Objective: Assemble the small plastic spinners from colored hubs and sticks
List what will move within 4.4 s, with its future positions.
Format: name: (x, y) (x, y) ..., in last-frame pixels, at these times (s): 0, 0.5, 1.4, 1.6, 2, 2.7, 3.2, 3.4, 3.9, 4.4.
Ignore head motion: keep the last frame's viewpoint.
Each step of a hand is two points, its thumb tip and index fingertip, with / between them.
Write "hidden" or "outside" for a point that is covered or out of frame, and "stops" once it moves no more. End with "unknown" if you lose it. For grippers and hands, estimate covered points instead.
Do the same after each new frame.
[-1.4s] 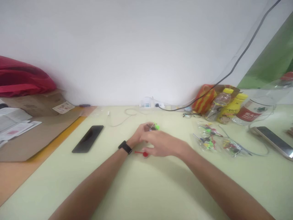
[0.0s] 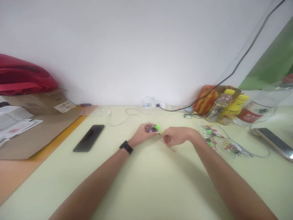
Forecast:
clear plastic zip bag: (154, 129) (156, 130) (156, 129) (156, 129) (157, 130) (158, 128) (157, 130) (158, 129) (163, 127) (159, 129)
red plastic spinner: (168, 141) (161, 109) (161, 109) (161, 112) (164, 119) (159, 123) (158, 127) (157, 126) (161, 126) (156, 129)
left hand: (159, 134)/(158, 130) (161, 135)/(159, 131) (161, 136)/(159, 131) (161, 135)/(159, 131) (161, 136)/(160, 132) (163, 133)/(162, 126) (160, 127)/(161, 125) (158, 124)/(159, 123) (156, 122)/(156, 114) (155, 123)/(155, 119)
right hand: (170, 147)/(168, 145) (163, 113)/(161, 112) (164, 112)/(160, 114) (164, 115)/(160, 117) (163, 117)/(165, 123) (169, 106)/(167, 106) (164, 122)/(160, 116) (164, 120)/(160, 115) (168, 116)/(163, 111) (166, 118)/(163, 115)

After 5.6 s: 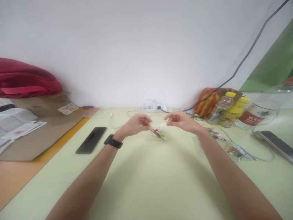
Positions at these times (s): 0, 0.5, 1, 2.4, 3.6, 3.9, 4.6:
clear plastic zip bag: (158, 132) (160, 138) (161, 161) (162, 151) (162, 154) (159, 158) (159, 157)
red plastic spinner: (156, 131) (158, 139) (158, 158) (160, 149) (160, 154) (157, 156) (157, 154)
left hand: (153, 129)/(152, 124) (152, 135)/(153, 130) (153, 148)/(155, 143) (156, 153)/(153, 154) (147, 143)/(150, 142) (153, 139)/(152, 139) (150, 137)/(152, 139)
right hand: (167, 125)/(164, 122) (169, 127)/(165, 124) (167, 143)/(167, 142) (173, 134)/(172, 136) (172, 136)/(170, 138) (168, 142)/(167, 139) (172, 140)/(167, 143)

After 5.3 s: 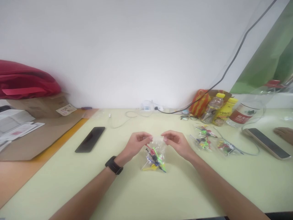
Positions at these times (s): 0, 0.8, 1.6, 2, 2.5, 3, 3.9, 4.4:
clear plastic zip bag: (154, 155) (155, 155) (156, 151) (156, 150) (156, 151) (155, 148) stops
red plastic spinner: (152, 152) (152, 151) (153, 148) (153, 147) (153, 147) (152, 143) stops
left hand: (154, 138)/(154, 140) (149, 136)/(150, 139) (149, 139)/(150, 137) (149, 138)/(150, 137) (150, 139)/(149, 138) (145, 136)/(148, 137) (149, 138)/(149, 137) (148, 138)/(148, 139)

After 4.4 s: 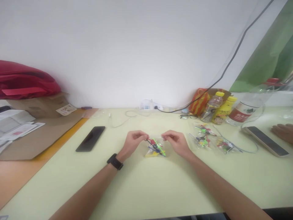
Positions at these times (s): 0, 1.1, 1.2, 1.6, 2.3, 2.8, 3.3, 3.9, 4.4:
clear plastic zip bag: (155, 146) (157, 147) (156, 146) (157, 144) (184, 126) stops
left hand: (148, 136)/(149, 138) (154, 139)/(154, 141) (152, 138)/(153, 140) (150, 135)/(151, 138) (145, 134)/(144, 138) (149, 140)/(149, 130) (163, 151)/(158, 128) (166, 158)/(167, 161) (161, 151)/(166, 141)
right hand: (165, 136)/(162, 137) (161, 138)/(163, 140) (162, 138)/(164, 140) (165, 135)/(165, 138) (181, 131)/(176, 130) (161, 147)/(158, 134) (147, 171)/(149, 134) (145, 162)/(141, 163) (155, 147)/(144, 152)

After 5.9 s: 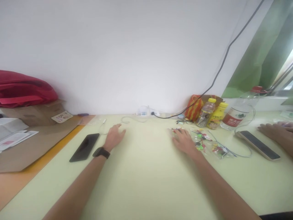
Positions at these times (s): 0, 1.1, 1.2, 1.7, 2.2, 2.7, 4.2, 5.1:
clear plastic zip bag: (179, 132) (151, 137) (146, 138) (183, 127) (180, 128) stops
red plastic spinner: hidden (146, 143) (139, 152) (132, 162) stops
green plastic spinner: hidden (153, 141) (147, 144) (144, 148) stops
black plastic spinner: hidden hidden (143, 147) (141, 154) stops
blue plastic stick: hidden (154, 138) (149, 141) (145, 147) (141, 141) (132, 126) (136, 140) (137, 138)
blue plastic hub: hidden (153, 138) (147, 142) (145, 145) (138, 139) (131, 126) (126, 136) (126, 135)
yellow plastic hub: hidden hidden (148, 136) (150, 148) (150, 148) (150, 148) (143, 129) (132, 123)
yellow plastic stick: hidden hidden hidden (152, 151) (152, 151) (152, 151) (142, 130) (133, 122)
left hand: (125, 130)/(122, 125) (140, 134)/(143, 133) (137, 132)/(143, 134) (143, 142)/(143, 139) (141, 139)/(138, 141) (132, 126)/(132, 126) (135, 139)/(135, 138) (132, 119)/(132, 123)
right hand: (175, 138)/(174, 131) (155, 127)/(155, 129) (153, 123)/(152, 125) (187, 123)/(187, 122) (151, 133)/(148, 132) (131, 127)/(133, 126) (142, 136)/(144, 131) (131, 123)/(133, 123)

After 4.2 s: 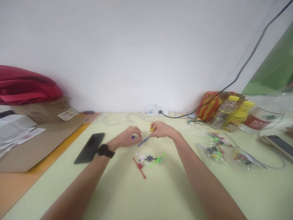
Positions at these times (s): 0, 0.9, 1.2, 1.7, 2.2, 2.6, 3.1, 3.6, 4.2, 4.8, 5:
yellow plastic hub: (152, 130) (139, 123) (140, 123) (142, 131) (142, 135) (141, 137) stops
yellow plastic stick: (150, 131) (140, 122) (141, 123) (147, 131) (147, 133) (148, 136) (149, 141) stops
white plastic hub: (142, 158) (142, 158) (142, 158) (142, 158) (142, 157) (142, 154) (141, 125) (139, 127) (136, 145) (135, 140) (135, 140)
white plastic stick: (138, 155) (138, 155) (138, 155) (138, 155) (139, 155) (138, 153) (142, 124) (141, 127) hidden hidden hidden
left hand: (143, 140)/(142, 139) (140, 119)/(139, 122) (142, 121)/(141, 123) (143, 132)/(142, 133) (144, 135)/(144, 136) (140, 132)/(140, 131) (143, 128)/(144, 125) (142, 128)/(142, 127) (139, 149)/(139, 147) (135, 142)/(136, 138) (135, 142)/(136, 137)
right hand: (150, 137)/(152, 132) (138, 123)/(141, 123) (140, 122)/(141, 123) (148, 129)/(147, 130) (144, 157)/(142, 153) (143, 162)/(145, 153) (138, 126)/(141, 125) (141, 128)/(141, 124) (151, 135)/(152, 128) (143, 140)/(142, 137) (144, 139)/(144, 137)

